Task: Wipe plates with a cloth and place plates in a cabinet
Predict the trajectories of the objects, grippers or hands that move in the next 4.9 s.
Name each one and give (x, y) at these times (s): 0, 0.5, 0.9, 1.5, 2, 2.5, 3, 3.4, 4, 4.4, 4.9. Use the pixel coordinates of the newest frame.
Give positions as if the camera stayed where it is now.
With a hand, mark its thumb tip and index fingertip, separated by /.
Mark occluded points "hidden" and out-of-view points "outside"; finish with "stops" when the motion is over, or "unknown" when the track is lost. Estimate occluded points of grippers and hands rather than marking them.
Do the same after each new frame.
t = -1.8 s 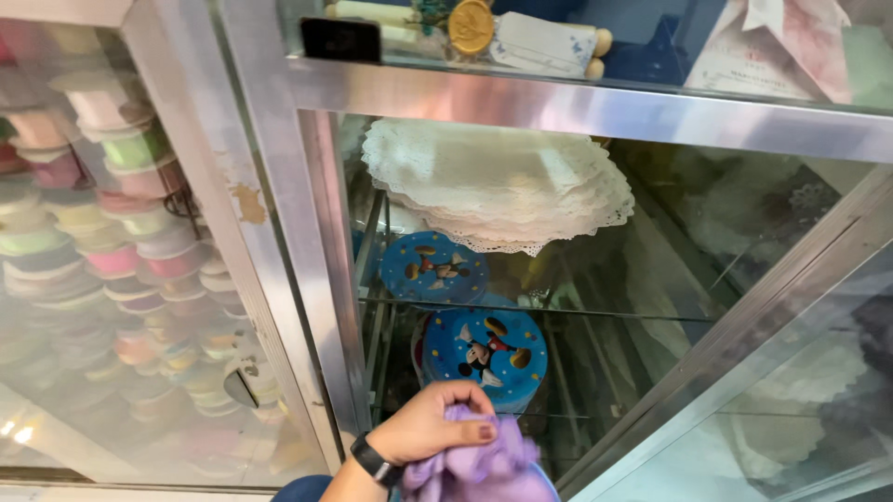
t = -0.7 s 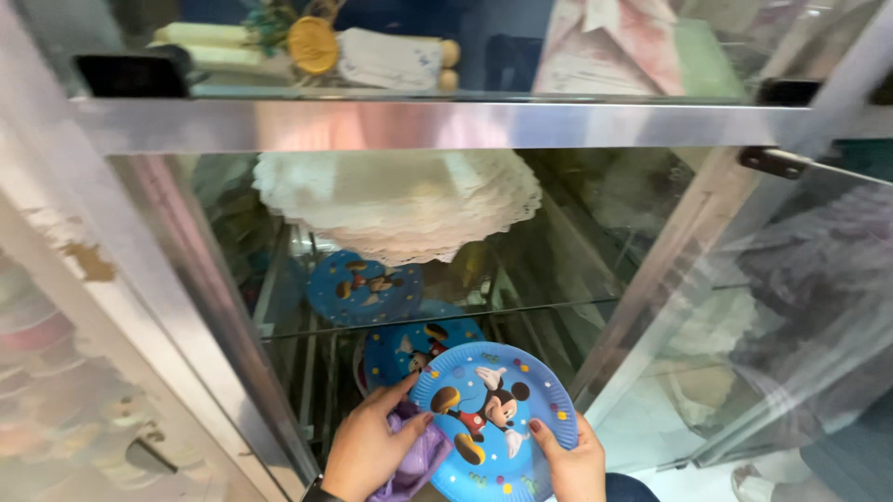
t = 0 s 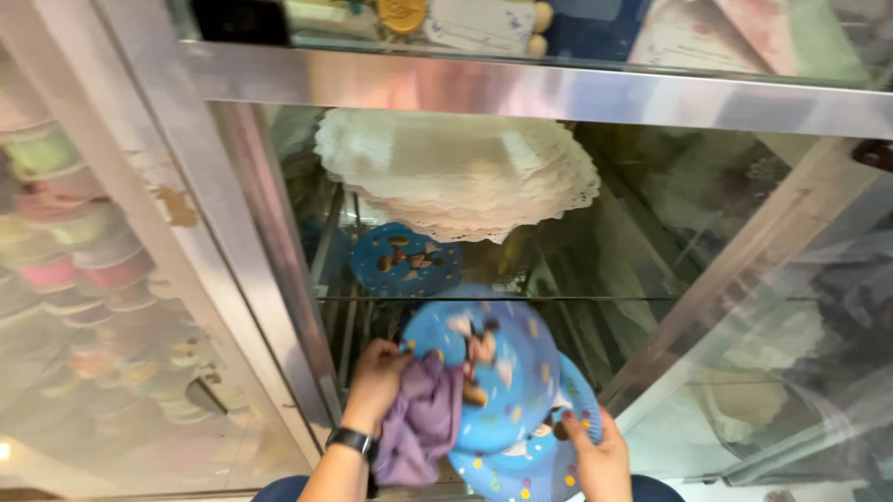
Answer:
purple cloth: (420, 418) (441, 363) (431, 374) (441, 390) (453, 384) (449, 408) (458, 488) (396, 481) outside (543, 490) (536, 477)
blue Mickey Mouse paper plate: (479, 368) (407, 267) (407, 267) hidden hidden hidden hidden hidden hidden hidden hidden
blue Mickey Mouse paper plate: (530, 443) (527, 413) (534, 395) (402, 247) (408, 261) stops
blue Mickey Mouse paper plate: (463, 333) (463, 333) (463, 333) (463, 333) (463, 333) (463, 333) (463, 333) (462, 348) outside (473, 436) (495, 399)
left hand: (410, 359)/(402, 364) (408, 313)/(417, 301) (410, 329)/(417, 329) (425, 330)/(430, 326) (441, 326)/(450, 317) (454, 349)/(464, 350) (476, 450)/(471, 382) (471, 446)/(473, 398) (508, 490)/(519, 470) (542, 496)/(543, 486) (540, 485)/(539, 470)
right hand: (570, 421)/(575, 413) (599, 422)/(567, 416) (600, 421)/(583, 403) (616, 415)/(585, 400) (564, 431)/(545, 415) (509, 448)/(503, 432) (495, 448)/(499, 420) (510, 429)/(508, 415) (474, 495)/(470, 467) (549, 424)/(529, 422) (573, 409)/(556, 399)

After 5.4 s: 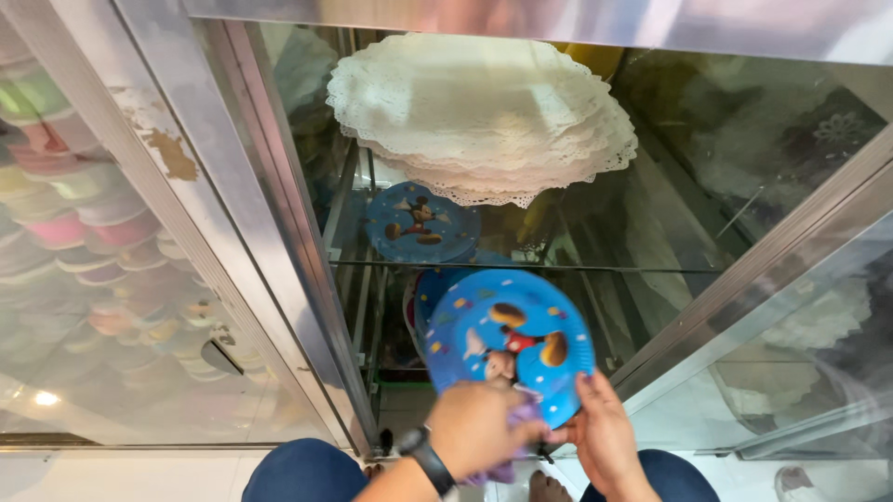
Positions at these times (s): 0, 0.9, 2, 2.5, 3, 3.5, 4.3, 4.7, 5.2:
purple cloth: (513, 430) (457, 390) (435, 499) (441, 493) (468, 492) (477, 378) (463, 385) (470, 382) (472, 407)
blue Mickey Mouse paper plate: (509, 351) (425, 224) stops
blue Mickey Mouse paper plate: (440, 290) (440, 290) (440, 290) (492, 324) (527, 464) (473, 377) (461, 356) (449, 387) (465, 359)
left hand: (547, 433)/(520, 431) (469, 319)/(471, 330) (498, 480)/(483, 465) (500, 486)/(474, 472) (508, 461)/(535, 445) (474, 357)/(486, 339) (502, 382)/(514, 364) (485, 369)/(504, 354) (504, 396)/(522, 389)
right hand: (579, 383)/(566, 378) (530, 399)/(524, 378) (515, 358)/(517, 382) (524, 375)/(528, 384) (577, 496)/(572, 472) (551, 383)/(532, 364) (535, 388)/(513, 382) (525, 397)/(503, 404) (545, 381)/(535, 398)

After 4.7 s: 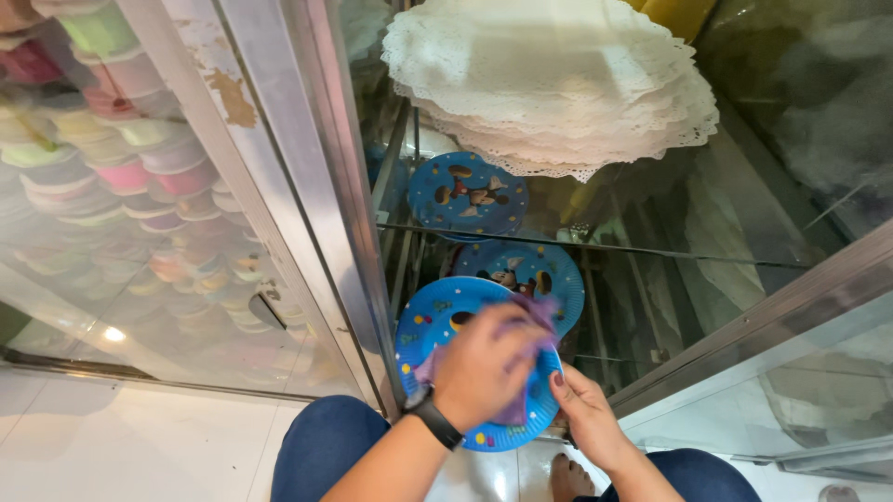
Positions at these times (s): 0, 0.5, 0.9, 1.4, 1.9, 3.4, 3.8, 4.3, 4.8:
purple cloth: (502, 360) (503, 385) (450, 375) (483, 342) (468, 450) stops
blue Mickey Mouse paper plate: (479, 363) (496, 337) (561, 287) (477, 193) stops
left hand: (519, 349)/(540, 335) (537, 378)/(556, 373) (492, 315)/(472, 318) (478, 261)/(490, 276) (526, 412)/(523, 416) (521, 432)/(512, 429) (523, 434)/(515, 431) (523, 431)/(514, 429) (522, 427)/(513, 424)
right hand: (557, 381)/(532, 386) (578, 368)/(566, 383) (638, 337)/(618, 325) (575, 363)/(558, 361) (552, 374)/(558, 356) (538, 338)/(571, 347) (538, 335)/(557, 348) (542, 332)/(575, 339) (544, 339)/(580, 340)

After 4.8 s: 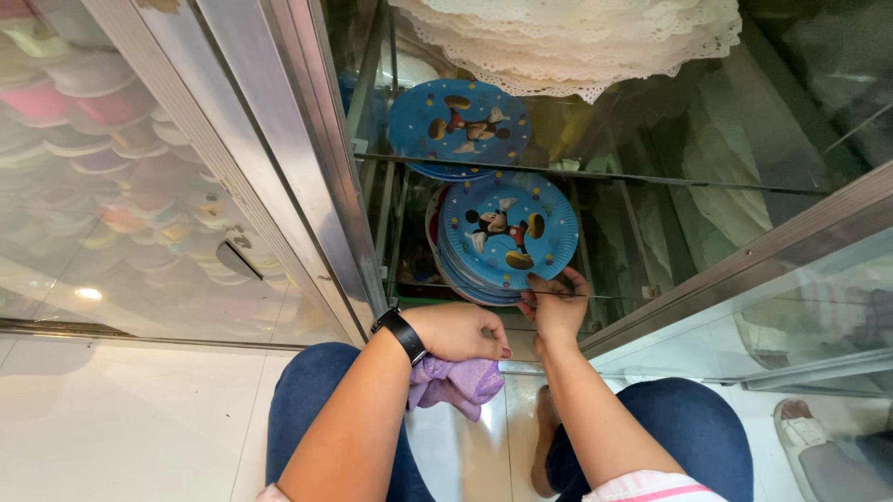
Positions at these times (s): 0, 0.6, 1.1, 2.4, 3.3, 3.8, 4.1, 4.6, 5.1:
purple cloth: (456, 383) (470, 386) (487, 381) (465, 346) (497, 282) (482, 294) (458, 372) (459, 348) (457, 348)
blue Mickey Mouse paper plate: (511, 229) (551, 311) (507, 404) (581, 270) (471, 130) (457, 133) stops
left hand: (512, 363)/(503, 360) (510, 349)/(539, 329) (521, 346)/(535, 315) (496, 275)/(484, 279) (523, 214)/(526, 202) (514, 233)/(524, 222) (513, 339)/(520, 328) (499, 302)/(503, 294) (499, 301)/(503, 296)
right hand: (532, 277)/(568, 276) (553, 376)/(538, 372) (559, 443)/(559, 397) (666, 306)/(647, 275) (640, 310)/(603, 282) (550, 334)/(552, 323) (540, 300)/(540, 312) (539, 287)/(541, 299) (527, 276)/(559, 284)

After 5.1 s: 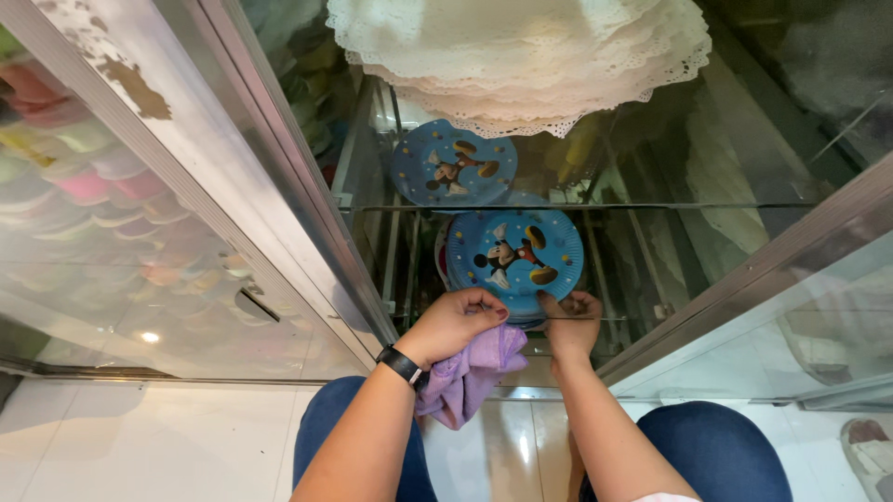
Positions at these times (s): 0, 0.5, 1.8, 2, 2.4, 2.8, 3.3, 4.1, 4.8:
purple cloth: (467, 372) (470, 376) (471, 378) (470, 378) (471, 377) (472, 377) (472, 370) (474, 271) (433, 319)
blue Mickey Mouse paper plate: (513, 255) (514, 256) (515, 255) (515, 257) (513, 255) (515, 257) (535, 301) (487, 329) (557, 306)
left hand: (505, 323)/(510, 317) (506, 324)/(512, 318) (508, 325)/(512, 320) (508, 324)/(513, 319) (509, 324)/(513, 319) (510, 324)/(512, 320) (509, 316)/(511, 316) (531, 302)/(523, 275) (494, 305)/(471, 262)
right hand: (538, 297)/(572, 303) (550, 298)/(571, 302) (544, 299)/(585, 291) (547, 305)/(590, 292) (546, 295)/(585, 294) (547, 293)/(579, 288) (555, 360)/(572, 336) (575, 318)/(554, 300) (626, 302)/(610, 286)

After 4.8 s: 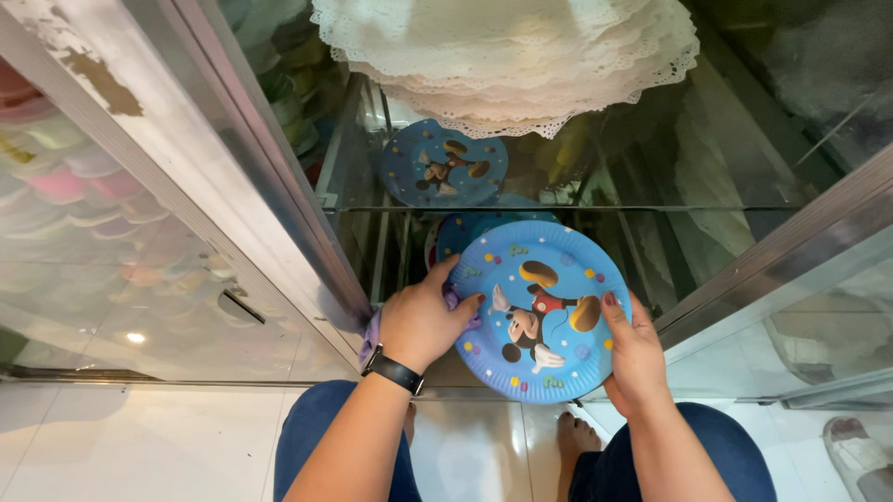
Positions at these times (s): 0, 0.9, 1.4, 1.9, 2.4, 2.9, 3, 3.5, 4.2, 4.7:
purple cloth: (419, 321) (427, 325) (426, 327) (426, 327) (426, 323) (410, 339) (410, 339) (411, 323) (456, 286) (461, 275)
blue Mickey Mouse paper plate: (539, 310) (541, 308) (539, 313) (541, 315) (544, 314) (564, 297) (566, 299) (560, 284) (456, 163) (459, 163)
blue Mickey Mouse paper plate: hidden hidden hidden hidden hidden hidden hidden (578, 317) (562, 283) (568, 283)
left hand: (480, 307)/(457, 264) (485, 303)/(459, 258) (487, 307)/(464, 263) (488, 306)/(461, 261) (483, 300)/(464, 259) (533, 387)/(540, 354) (534, 379)/(535, 357) (522, 337)/(525, 334) (449, 258)/(429, 228) (469, 231)/(460, 251)
right hand: (610, 304)/(595, 287) (637, 301)/(607, 290) (626, 304)/(587, 293) (631, 308)/(591, 298) (638, 309)/(594, 294) (650, 301)/(621, 296) (651, 303)/(622, 299) (651, 309)/(622, 299) (645, 314)/(621, 302) (649, 310)/(634, 302)

